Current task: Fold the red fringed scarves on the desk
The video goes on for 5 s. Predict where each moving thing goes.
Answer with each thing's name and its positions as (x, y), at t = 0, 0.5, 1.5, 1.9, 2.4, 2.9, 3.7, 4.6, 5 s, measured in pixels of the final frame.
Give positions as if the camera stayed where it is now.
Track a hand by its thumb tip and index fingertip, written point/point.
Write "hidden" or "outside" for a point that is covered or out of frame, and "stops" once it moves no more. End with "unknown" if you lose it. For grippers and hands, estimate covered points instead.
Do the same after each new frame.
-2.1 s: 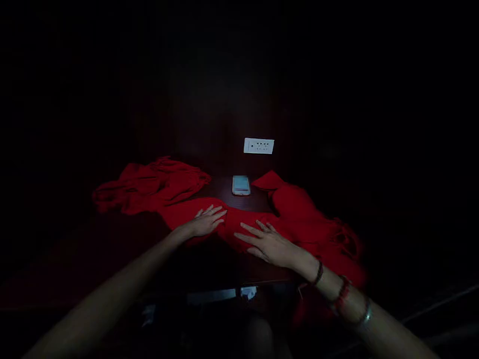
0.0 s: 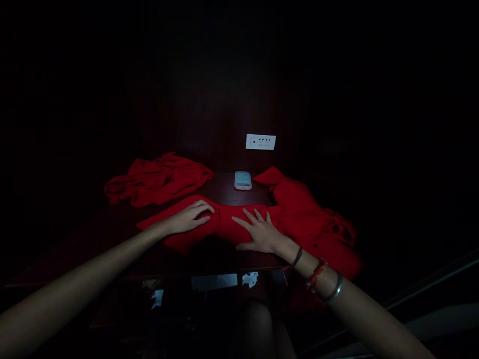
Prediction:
red fringed scarf: (232, 223) (230, 219) (248, 219) (247, 219) (246, 225) (246, 217) (245, 226) (251, 225) (259, 218)
left hand: (212, 218)/(217, 215) (212, 234)/(221, 205) (231, 216)/(229, 218) (231, 213)/(227, 213) (216, 221)/(210, 225) (224, 222)/(229, 218) (221, 235)/(226, 215) (222, 216)/(219, 206) (239, 217)/(233, 201)
right hand: (236, 251)/(233, 218) (234, 228)/(230, 211) (268, 228)/(273, 212) (264, 224)/(272, 206) (271, 231)/(278, 207) (264, 232)/(272, 206) (273, 243)/(268, 221) (280, 222)/(280, 202) (295, 224)/(293, 220)

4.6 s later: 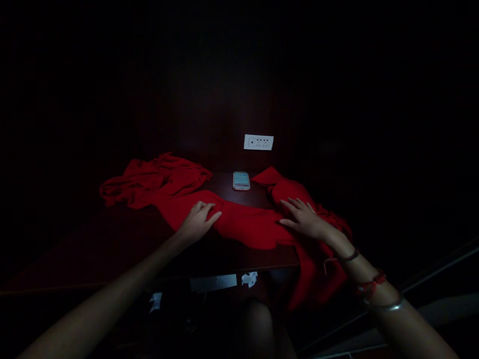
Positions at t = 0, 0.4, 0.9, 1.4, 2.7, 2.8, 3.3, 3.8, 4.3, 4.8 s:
red fringed scarf: (250, 225) (258, 218) (251, 212) (227, 215) (230, 231) (233, 230) (244, 233) (254, 230) (255, 232) (242, 222)
left hand: (221, 216)/(218, 206) (238, 217)/(232, 202) (230, 203)/(223, 199) unknown
right hand: (279, 221)/(279, 202) (294, 223)/(292, 219) (261, 225)/(257, 214) (235, 225)/(239, 208) (237, 228)/(247, 213) (239, 224)/(247, 212) (250, 226)/(253, 206) unknown

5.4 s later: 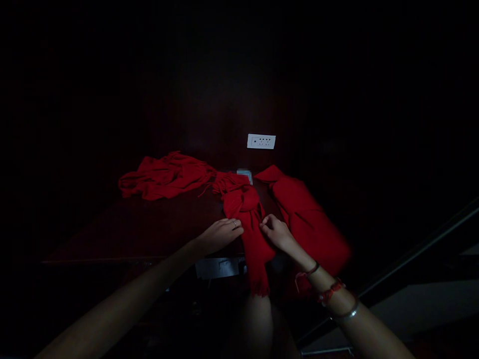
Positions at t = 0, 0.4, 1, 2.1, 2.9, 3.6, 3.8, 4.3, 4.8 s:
red fringed scarf: (249, 219) (248, 222) (244, 223) (241, 224) (240, 225) (240, 223) (242, 227) (239, 218) (241, 217)
left hand: (236, 234)/(239, 235) (225, 231)/(231, 234) (218, 234)/(225, 237) (222, 230)/(227, 221) (219, 229)/(226, 226) (247, 208)/(241, 200) (246, 214)/(243, 199) (246, 188)/(242, 182) (242, 181)/(244, 176)
right hand: (261, 227)/(261, 225) (270, 224)/(269, 218) (266, 223)/(264, 216) (268, 227)/(263, 219) (263, 230)/(258, 226) (252, 191)/(256, 180) (249, 193)/(252, 183) (248, 181)/(248, 179) (255, 181)/(256, 174)

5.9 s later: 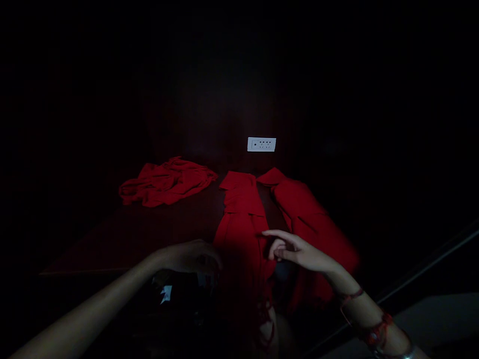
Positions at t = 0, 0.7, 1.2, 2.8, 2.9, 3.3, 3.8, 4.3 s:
left hand: (216, 269)/(223, 268) (238, 220)/(229, 221) (229, 220)/(226, 221) (220, 222)/(220, 224) (223, 222)/(222, 224) (228, 239)/(223, 216) (232, 238)/(234, 227) (232, 231)/(233, 231)
right hand: (276, 257)/(262, 236) (251, 230)/(247, 228) (247, 228)/(245, 225) (264, 226)/(259, 209) (265, 229)/(262, 208) (268, 244)/(262, 218) (275, 249)/(269, 221) (267, 238)/(264, 221)

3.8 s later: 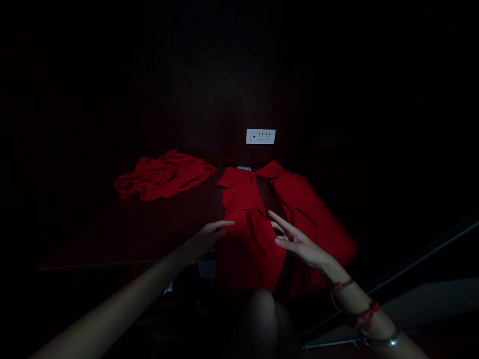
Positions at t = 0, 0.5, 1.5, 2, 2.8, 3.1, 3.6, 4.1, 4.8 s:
left hand: (232, 231)/(234, 220) (232, 224)/(233, 224) (221, 215)/(222, 213) (225, 216)/(224, 215) (227, 192)/(231, 190) (225, 192)/(228, 188) stops
right hand: (275, 241)/(269, 213) (267, 231)/(264, 213) (268, 216)/(262, 209) (266, 214)/(259, 209) (227, 215)/(226, 216) (224, 224)/(226, 226) (238, 223)/(230, 218) (238, 226)/(228, 223) (220, 224)/(221, 225)

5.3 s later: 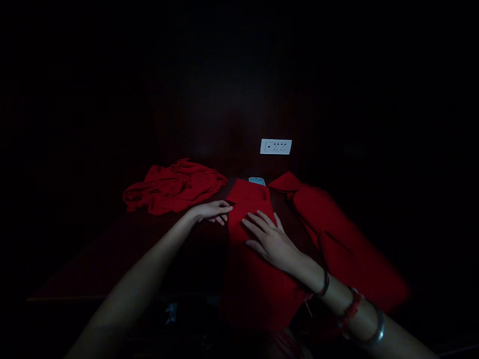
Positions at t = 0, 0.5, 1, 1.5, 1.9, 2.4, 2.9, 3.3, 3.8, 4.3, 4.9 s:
red fringed scarf: (256, 249) (256, 251) (257, 251) (259, 249) (260, 250) (269, 245) (265, 245) (265, 245) (264, 246) (265, 244) (274, 244)
left hand: (234, 208)/(232, 207) (246, 218)/(247, 204) (240, 208)/(242, 196) (250, 235)/(258, 216) (256, 247)/(265, 222) (251, 243)/(266, 242) (237, 255)/(252, 248) (238, 260)/(256, 250) (235, 254)/(252, 248) (250, 263)/(256, 266) (248, 247)/(263, 250)
right hand: (247, 246)/(241, 225) (254, 247)/(249, 226) (275, 214)/(280, 204) (274, 247)/(277, 228) (280, 246)/(277, 230) (290, 232)/(280, 216) (273, 254)/(269, 238) (275, 254)/(276, 234) (268, 260)/(267, 234) (275, 275)/(270, 267) (305, 256)/(302, 244)

